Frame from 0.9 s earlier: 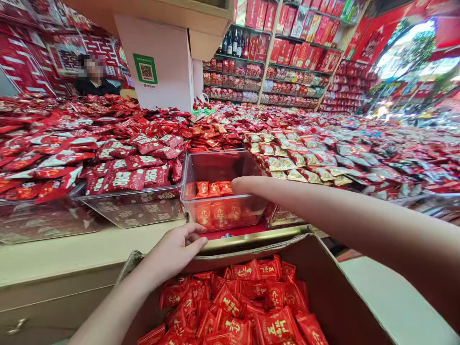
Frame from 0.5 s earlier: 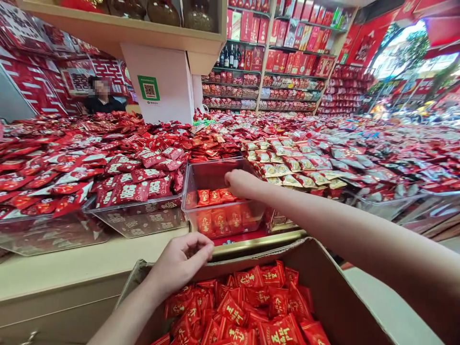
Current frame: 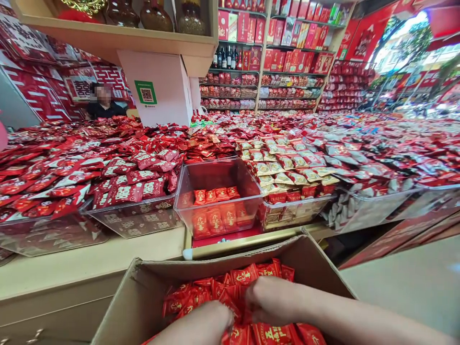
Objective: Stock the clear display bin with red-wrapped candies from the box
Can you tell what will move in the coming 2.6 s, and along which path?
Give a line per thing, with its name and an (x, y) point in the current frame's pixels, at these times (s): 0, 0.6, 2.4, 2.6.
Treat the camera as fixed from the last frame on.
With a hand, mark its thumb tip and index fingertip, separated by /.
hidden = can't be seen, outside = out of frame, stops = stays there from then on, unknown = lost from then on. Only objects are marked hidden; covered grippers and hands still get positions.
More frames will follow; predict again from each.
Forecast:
left hand: outside/(232, 343) (233, 253)/(232, 247) unknown
right hand: (255, 323)/(250, 316) (245, 261)/(235, 287) (223, 230)/(222, 232) (232, 323)/(228, 298)

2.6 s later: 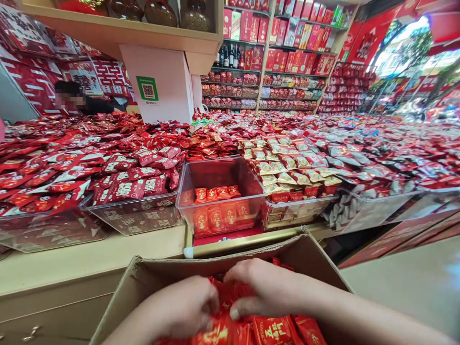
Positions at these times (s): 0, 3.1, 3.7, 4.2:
red candy packet with gold lettering: (224, 299) hidden (209, 196) (207, 195)
left hand: (212, 330)/(217, 326) (198, 210)/(196, 215) (202, 218)/(197, 217) (202, 222)/(198, 219)

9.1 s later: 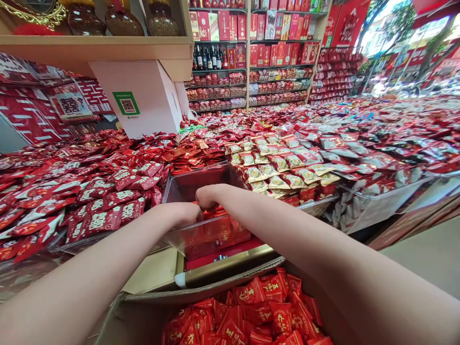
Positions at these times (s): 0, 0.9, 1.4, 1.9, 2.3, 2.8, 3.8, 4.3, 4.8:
red candy packet with gold lettering: hidden hidden hidden hidden (212, 320) (213, 290) (201, 213) stops
left hand: (193, 229)/(198, 232) (146, 262)/(144, 255) (164, 268)/(167, 274) unknown
right hand: (204, 214)/(206, 213) (203, 211)/(207, 215) (200, 204)/(198, 205) outside/(228, 342) (209, 343)/(215, 330) (213, 294)/(222, 294) (211, 215)/(208, 213) (216, 238)/(209, 232) (216, 217)/(211, 217)

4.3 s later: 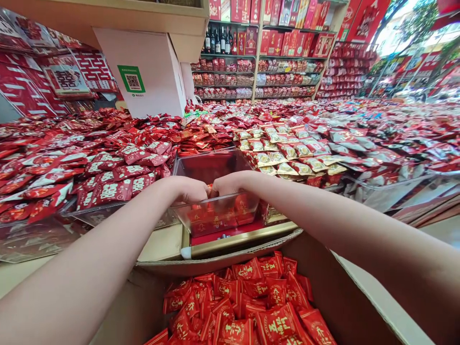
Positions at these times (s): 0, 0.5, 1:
left hand: (210, 213)/(216, 214) (215, 218)/(213, 217) (218, 218)/(214, 217)
right hand: (223, 215)/(215, 211) (223, 197)/(217, 198) (227, 210)/(225, 204)

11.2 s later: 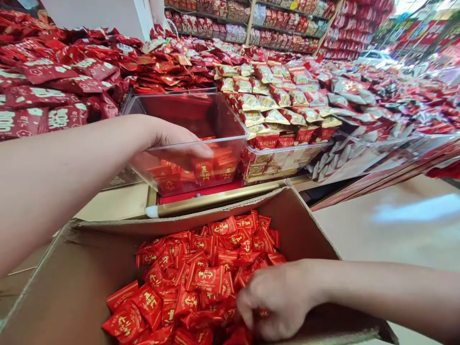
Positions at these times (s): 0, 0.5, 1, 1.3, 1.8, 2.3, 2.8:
red candy packet with gold lettering: hidden hidden (215, 285) (218, 164) (218, 119) (215, 125) (216, 124)

